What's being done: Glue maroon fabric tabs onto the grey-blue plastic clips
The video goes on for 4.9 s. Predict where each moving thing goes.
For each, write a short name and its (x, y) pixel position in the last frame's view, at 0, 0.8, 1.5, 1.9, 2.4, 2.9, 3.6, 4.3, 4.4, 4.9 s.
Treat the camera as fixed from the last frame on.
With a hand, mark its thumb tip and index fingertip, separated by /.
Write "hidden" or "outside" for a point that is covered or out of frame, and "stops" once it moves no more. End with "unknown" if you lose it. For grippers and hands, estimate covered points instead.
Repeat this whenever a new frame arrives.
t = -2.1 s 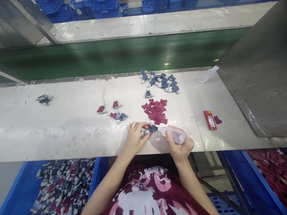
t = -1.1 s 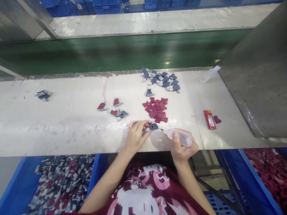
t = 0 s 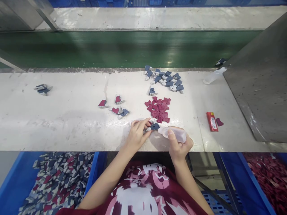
translucent glue bottle: (174, 134) (188, 132) (194, 119) stops
grey-blue plastic clip: (154, 127) (153, 126) (143, 121) (127, 121) (149, 129) (150, 130) (153, 131) (154, 130) (153, 129) (149, 127)
maroon fabric tab: hidden hidden (163, 117) (159, 123) (153, 131) (153, 132) (156, 133) (157, 132) (155, 130) (149, 129)
left hand: (151, 128)/(152, 119) (152, 129)/(151, 120) (141, 124)/(141, 119) (125, 124)/(123, 120) (146, 134)/(147, 127) (151, 138)/(151, 129) (153, 137)/(154, 131) (156, 135)/(155, 132) (155, 134)/(152, 129) (152, 135)/(150, 127)
right hand: (169, 131)/(168, 129) (183, 128)/(182, 126) (166, 126)/(168, 121) (173, 120)/(168, 117) (155, 135)/(157, 132) (155, 135)/(156, 131) (161, 134)/(157, 125) (163, 132)/(157, 127) (160, 132)/(155, 124) (155, 129)/(152, 123)

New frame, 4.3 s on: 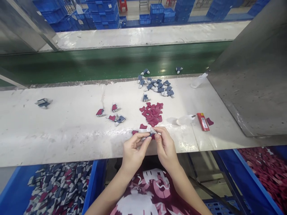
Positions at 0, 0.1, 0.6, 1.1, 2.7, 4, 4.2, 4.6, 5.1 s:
translucent glue bottle: (185, 120) (185, 120) (185, 120) (185, 120) (185, 120) (170, 142) (165, 145) (166, 143) (166, 142)
grey-blue plastic clip: (151, 134) (150, 134) (146, 132) (145, 137) (91, 127) stops
maroon fabric tab: (154, 136) (152, 135) (146, 134) (145, 136) (90, 126) stops
grey-blue plastic clip: (145, 72) (145, 72) (145, 72) (145, 72) (105, 76) (145, 135) (145, 135) (145, 135) (148, 135)
grey-blue plastic clip: (179, 70) (179, 70) (179, 70) (179, 70) (179, 70) (122, 72) (122, 73) (132, 83) (135, 88)
left hand: (150, 138)/(150, 135) (149, 136)/(147, 132) (147, 138)/(145, 131) (144, 138)/(146, 134) (106, 77)/(104, 74) (125, 78)/(122, 72) (125, 74)/(122, 72) (132, 84)/(134, 78) (144, 139)/(142, 138)
right hand: (156, 134)/(150, 130) (154, 135)/(149, 128) (149, 132)/(146, 127) (146, 140)/(145, 136) (182, 125)/(185, 121) (163, 139)/(164, 134) (159, 141)/(161, 137) stops

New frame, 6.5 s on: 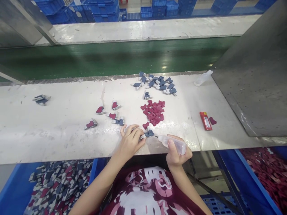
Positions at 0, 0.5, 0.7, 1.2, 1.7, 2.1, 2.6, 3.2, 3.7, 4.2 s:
translucent glue bottle: (174, 144) (168, 141) (166, 140) (165, 140) (164, 139) (183, 134) (190, 110) stops
grey-blue plastic clip: (148, 134) (148, 133) (148, 134) (147, 133) (147, 133) (147, 133) (132, 128) (128, 126) (130, 120) (139, 120)
maroon fabric tab: hidden hidden hidden hidden hidden hidden hidden hidden (154, 106) (142, 119)
left hand: (144, 136)/(143, 137) (143, 135)/(143, 137) (143, 136)/(143, 137) (144, 136)/(143, 137) (144, 136)/(143, 137) (142, 135)/(143, 135) (127, 128)/(126, 127) (124, 126)/(123, 124) (127, 122)/(125, 119) (137, 124)/(134, 118)
right hand: (169, 140)/(168, 137) (164, 138)/(162, 136) (162, 137)/(161, 136) (161, 137)/(161, 134) (161, 136)/(160, 134) (180, 131)/(179, 128) (186, 113)/(214, 110) (154, 109)/(150, 109) (157, 109)/(154, 109) (145, 122)/(146, 119)

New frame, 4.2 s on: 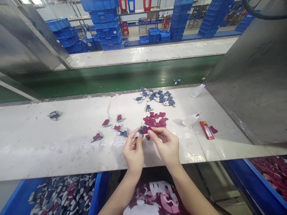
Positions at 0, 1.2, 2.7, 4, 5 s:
grey-blue plastic clip: (143, 130) (148, 132) (150, 136) (146, 132) (163, 131)
maroon fabric tab: (146, 130) (150, 133) (152, 136) hidden (165, 128)
grey-blue plastic clip: (177, 81) (177, 81) (177, 81) (177, 81) (133, 99)
left hand: (141, 134)/(139, 129) (146, 135)/(142, 131) (150, 140)/(148, 136) (149, 129)/(146, 135) (130, 96)/(132, 94)
right hand: (149, 132)/(149, 129) (153, 132)/(150, 130) (154, 135)/(150, 131) (150, 131)/(147, 129) (164, 132)/(164, 133)

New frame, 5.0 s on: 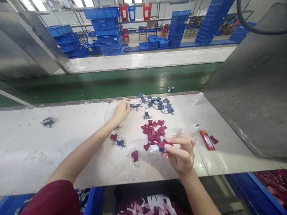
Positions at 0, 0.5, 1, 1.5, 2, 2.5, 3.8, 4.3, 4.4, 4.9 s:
translucent glue bottle: (190, 130) (190, 130) (190, 130) (190, 130) (190, 130) (190, 130) (204, 143) (205, 146) (207, 151) (188, 163)
grey-blue plastic clip: (161, 148) (161, 154) (156, 149) (133, 138) (88, 134) hidden (82, 139) stops
maroon fabric tab: (165, 145) (165, 153) (158, 149) (135, 137) hidden hidden (82, 138) stops
grey-blue plastic clip: (132, 106) (140, 137) stops
grey-blue plastic clip: (170, 88) (170, 88) (170, 88) (170, 88) (170, 88) (170, 88) (142, 155) (108, 162) (130, 162) (137, 157)
left hand: (128, 103)/(130, 101) (146, 136)/(149, 137) (160, 153)/(159, 145) (136, 139)/(134, 134) (93, 129)/(91, 124) (100, 127)/(103, 125) (143, 156)/(143, 148) (113, 157)/(117, 149) (133, 157)/(135, 151) (142, 155)/(142, 154)
right hand: (163, 146)/(163, 148) (163, 155)/(171, 163) (166, 153)/(160, 156) (158, 154)/(155, 163) (189, 137)/(190, 135) (183, 139)/(184, 135) (190, 141)/(204, 135) (189, 143)/(204, 136) (191, 147)/(205, 139) (172, 156)/(183, 153)

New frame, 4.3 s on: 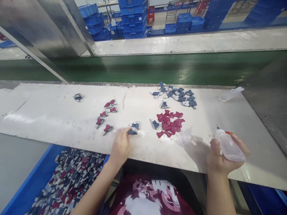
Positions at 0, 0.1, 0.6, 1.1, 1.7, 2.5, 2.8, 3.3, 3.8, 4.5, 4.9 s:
translucent glue bottle: (230, 146) (231, 151) (203, 157) (173, 144) (172, 143) (175, 145) (171, 145) (169, 143) (170, 143) (208, 135) (208, 135)
grey-blue plastic clip: (132, 132) (148, 139) (153, 138) (153, 134) (153, 134) (154, 135) (153, 135) (153, 135) (153, 134) (154, 134) (150, 132)
left hand: (128, 135)/(132, 129) (146, 139)/(148, 135) (154, 140)/(154, 138) (154, 139)/(152, 137) (153, 140)/(152, 136) (153, 140)/(152, 136) (154, 140)/(152, 137) (153, 139)/(152, 136) (153, 139)/(152, 136) (150, 136)/(149, 133) (146, 134)/(144, 129)
right hand: (209, 139)/(231, 136) (211, 143)/(232, 139) (187, 146)/(200, 146) (164, 140)/(170, 138) (164, 138)/(170, 137) (167, 140)/(169, 142) (164, 140)/(166, 141) (162, 138)/(165, 138) (163, 138)/(166, 138) (195, 134)/(224, 143) (161, 127)/(163, 122)

